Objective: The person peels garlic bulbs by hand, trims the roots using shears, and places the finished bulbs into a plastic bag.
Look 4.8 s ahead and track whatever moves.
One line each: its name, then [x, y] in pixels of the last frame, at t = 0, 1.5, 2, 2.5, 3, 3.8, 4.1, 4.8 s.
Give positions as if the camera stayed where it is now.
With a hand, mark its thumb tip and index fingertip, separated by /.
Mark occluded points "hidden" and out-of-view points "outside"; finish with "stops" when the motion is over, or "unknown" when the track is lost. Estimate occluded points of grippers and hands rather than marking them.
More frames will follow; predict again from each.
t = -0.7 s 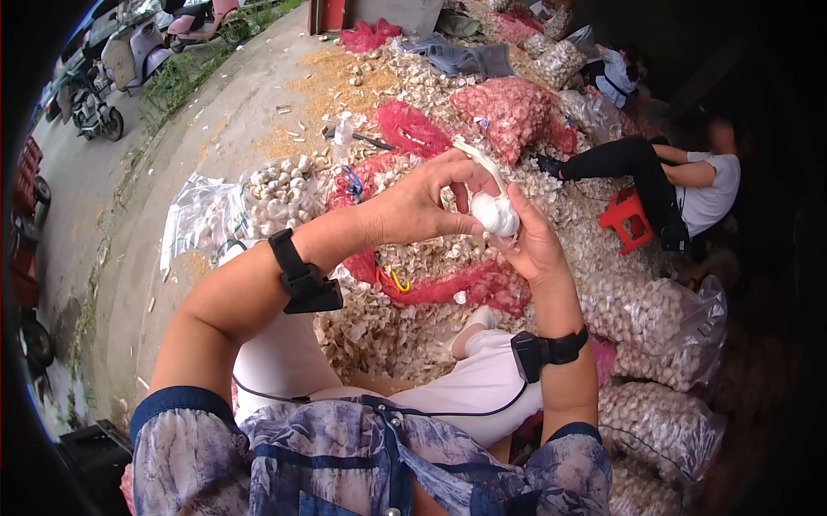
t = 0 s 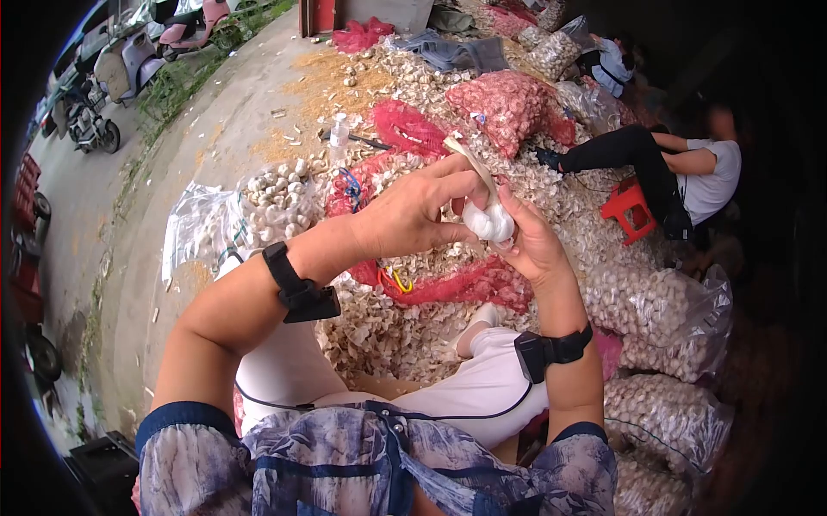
white garlic bulb with stem: [488, 221] [488, 215] [496, 206] [488, 198] [468, 184] [459, 178] [424, 143] [343, 186]
left hand: [474, 238]/[481, 208] [476, 235]/[490, 198] [466, 234]/[467, 227] [479, 234]/[481, 201] [473, 211]/[474, 163] [456, 179]/[475, 158] [436, 140]/[443, 138] [341, 163]/[356, 178]
right hand: [505, 187]/[480, 196] [511, 180]/[488, 186] [516, 183]/[488, 186] [517, 183]/[491, 180] [502, 191]/[491, 188] [496, 204]/[486, 196] [464, 248]/[459, 238] [395, 289]/[398, 275]

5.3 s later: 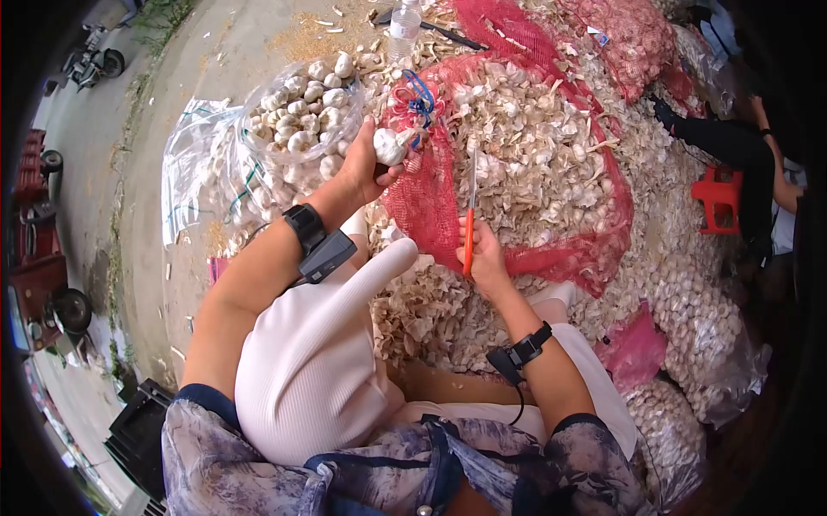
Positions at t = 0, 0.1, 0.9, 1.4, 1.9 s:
white garlic bulb with stem: [390, 146] [392, 147] [408, 165] stops
shears with orange and yellow handles: [469, 219] [458, 219] [436, 218] stops
left hand: [369, 116]/[403, 139] [372, 117]/[401, 141] [409, 134]/[417, 161] stops
right hand: [453, 247]/[460, 222] [445, 241]/[455, 214] [417, 229]/[435, 220] [423, 222]/[434, 232] [419, 224]/[438, 235]

